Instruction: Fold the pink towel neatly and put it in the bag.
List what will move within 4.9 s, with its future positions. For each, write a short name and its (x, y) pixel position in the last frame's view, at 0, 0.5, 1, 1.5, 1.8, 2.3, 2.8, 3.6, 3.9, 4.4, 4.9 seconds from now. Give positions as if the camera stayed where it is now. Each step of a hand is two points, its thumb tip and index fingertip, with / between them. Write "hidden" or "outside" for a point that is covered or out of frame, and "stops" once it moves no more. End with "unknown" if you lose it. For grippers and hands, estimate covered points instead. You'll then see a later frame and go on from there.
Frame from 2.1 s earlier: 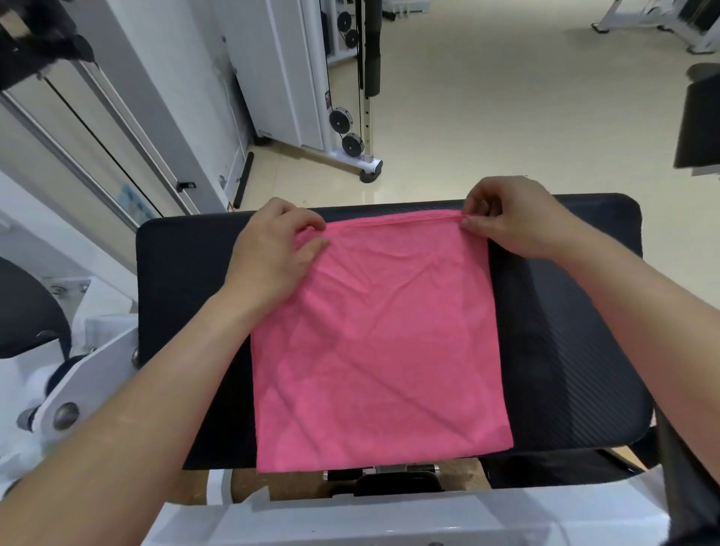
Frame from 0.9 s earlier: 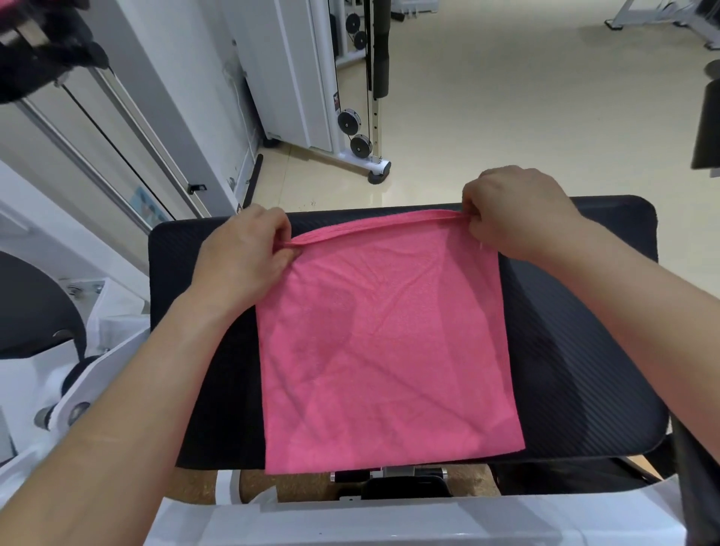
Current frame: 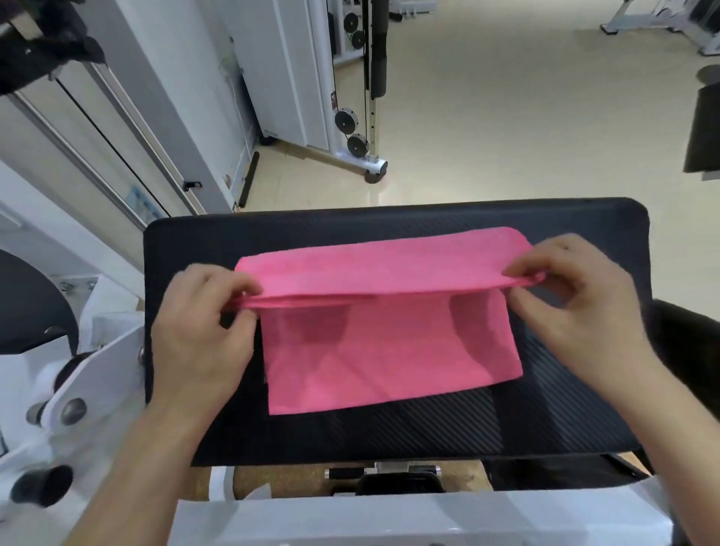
pink towel: (385, 315) (387, 346) (386, 348) (386, 350) (386, 340) (381, 343) (365, 353) (395, 362) (403, 386) (399, 431) (395, 427)
left hand: (240, 296)/(253, 281) (277, 405)/(277, 394) (283, 390)/(271, 365) (265, 335)/(246, 311) (257, 307)/(248, 296) (275, 313)/(271, 306) (263, 371)/(225, 336) (305, 391)/(347, 323) (305, 417)/(306, 420) (360, 401)/(366, 395) (359, 369)/(350, 369)
right hand: (508, 281)/(502, 268) (506, 385)/(495, 371) (488, 346)/(513, 311) (487, 282)/(504, 262) (489, 267)/(489, 254) (397, 330)/(394, 294) (373, 347)/(372, 298) (362, 409)/(332, 374) (388, 437)/(378, 445) (429, 397)/(425, 381) (427, 375)/(431, 367)

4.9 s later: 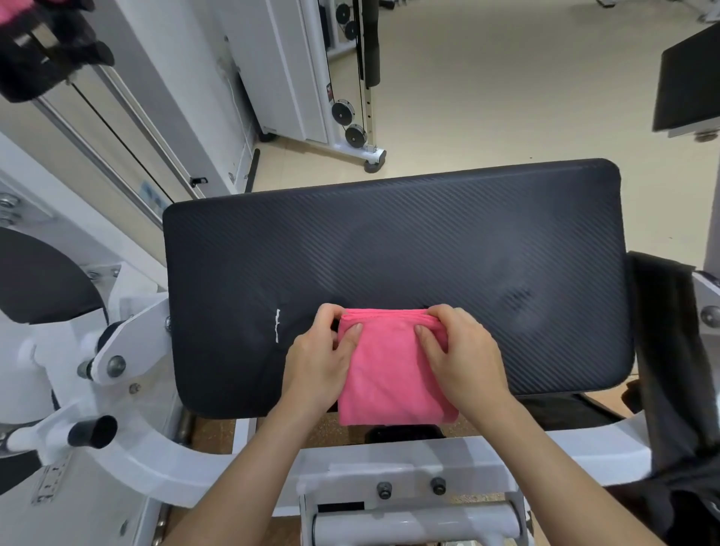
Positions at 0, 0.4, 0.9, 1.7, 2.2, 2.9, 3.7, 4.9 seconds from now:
pink towel: (393, 368) (397, 368) (398, 386) (408, 320) (405, 322) (399, 342) (402, 354) outside
left hand: (359, 320)/(351, 321) (361, 322)/(358, 302) (360, 355)/(368, 330) (356, 376)/(384, 333) (375, 370)/(388, 336) (365, 340)/(367, 331) (376, 349)/(361, 341) outside
right hand: (420, 323)/(424, 317) (419, 335)/(421, 302) (421, 359)/(415, 337) (447, 374)/(428, 336) (434, 366)/(408, 333) (427, 346)/(424, 328) (430, 342)/(437, 325) outside

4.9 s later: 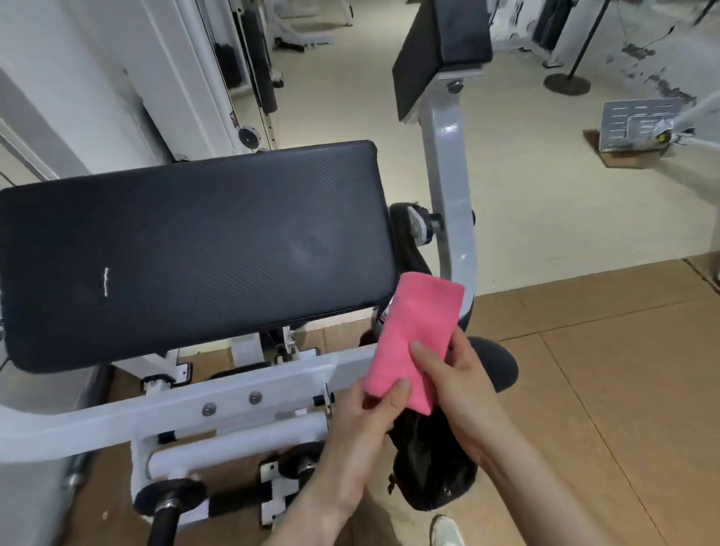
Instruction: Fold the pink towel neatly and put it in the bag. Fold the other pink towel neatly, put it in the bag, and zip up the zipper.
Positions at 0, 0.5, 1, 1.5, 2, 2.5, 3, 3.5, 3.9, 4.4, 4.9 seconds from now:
pink towel: (415, 335) (514, 396) (485, 413) (456, 409) (478, 459) (470, 425) (470, 425) (470, 425) hidden hidden hidden
black bag: (436, 445) (436, 445) (440, 437) (441, 423) (437, 425) (440, 411) (399, 416) (394, 425) (409, 418) stops
left hand: (415, 375)/(409, 370) (502, 361)/(464, 335) (430, 430)/(409, 410) (412, 415)/(421, 411) (425, 399)/(443, 401) (434, 366)/(447, 369) (362, 351)/(380, 369) (347, 395)/(346, 402) (475, 229)/(488, 222) outside outside
right hand: (406, 343)/(409, 322) (543, 419)/(514, 403) (514, 419)/(490, 401) (495, 429)/(477, 407) (490, 435)/(486, 439) (531, 461)/(520, 455) (453, 387)/(461, 360) (436, 329)/(442, 336) (551, 186)/(558, 187) outside outside

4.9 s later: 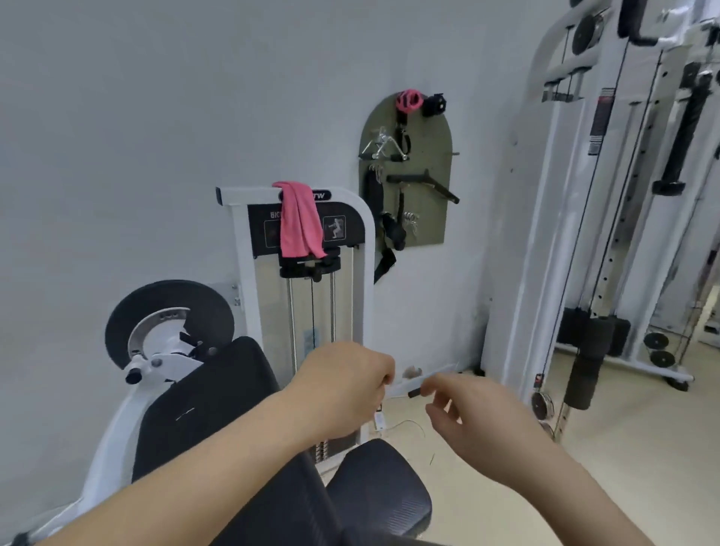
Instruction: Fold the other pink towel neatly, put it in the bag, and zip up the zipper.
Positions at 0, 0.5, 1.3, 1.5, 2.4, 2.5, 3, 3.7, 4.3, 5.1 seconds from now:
pink towel: (299, 220) (299, 220) (299, 220) (296, 220) (326, 229) (336, 249) (362, 270) (509, 374) outside hidden
left hand: (376, 364)/(385, 370) (380, 293)/(380, 297) (318, 237)/(317, 225) (313, 239)/(304, 225) (326, 210)/(324, 209) (345, 219)/(340, 217) (369, 228)/(370, 221) (512, 327)/(496, 297) unknown
right hand: (427, 394)/(414, 387) (448, 281)/(436, 285) (336, 223)/(334, 209) (319, 222)/(317, 208) unknown

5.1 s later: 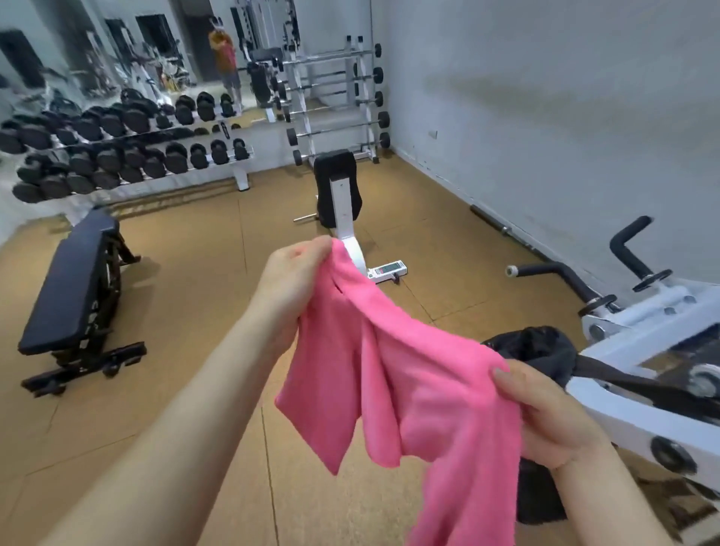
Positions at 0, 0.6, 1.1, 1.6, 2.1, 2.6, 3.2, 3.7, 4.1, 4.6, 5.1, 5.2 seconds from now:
pink towel: (414, 388) (407, 198) (470, 157) (645, 185) outside outside outside outside outside outside outside outside
left hand: (330, 241)/(342, 258) (375, 211)/(376, 219) (489, 108)/(497, 125) (653, 175)/(650, 170) outside outside outside outside outside outside outside outside
right hand: (483, 384)/(444, 391) (484, 154)/(467, 158) (489, 206)/(495, 202) (697, 226)/(683, 236) outside outside outside outside outside outside outside outside

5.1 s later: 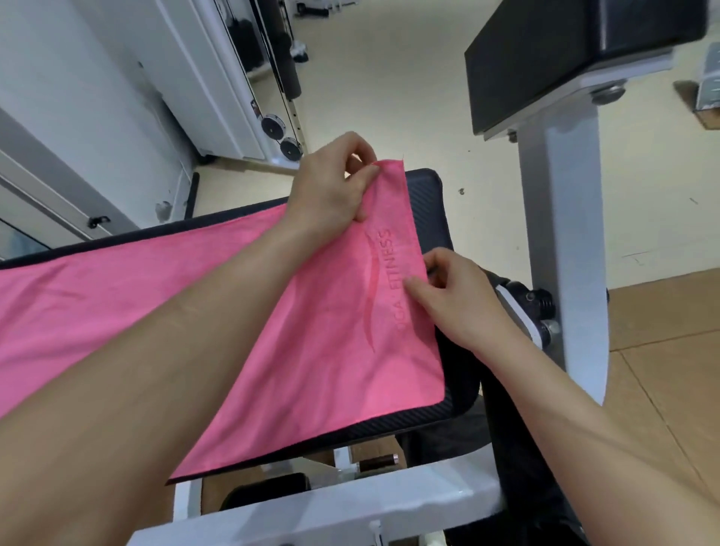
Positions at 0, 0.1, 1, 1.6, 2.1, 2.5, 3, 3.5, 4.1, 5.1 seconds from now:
pink towel: (259, 343) (267, 338) (206, 309) (164, 353) (110, 353) (103, 370) (104, 375) (82, 382) outside (169, 344)
left hand: (373, 165)/(370, 167) (378, 172)/(376, 172) (404, 174)/(409, 171) (154, 239)/(145, 214) outside outside outside outside outside (56, 430)/(46, 427)
right hand: (400, 273)/(406, 273) (410, 279)/(415, 281) (442, 352)/(445, 328) (177, 429)/(153, 413) outside (63, 277)/(50, 253) (90, 273)/(97, 262) (157, 267)/(168, 262) unknown

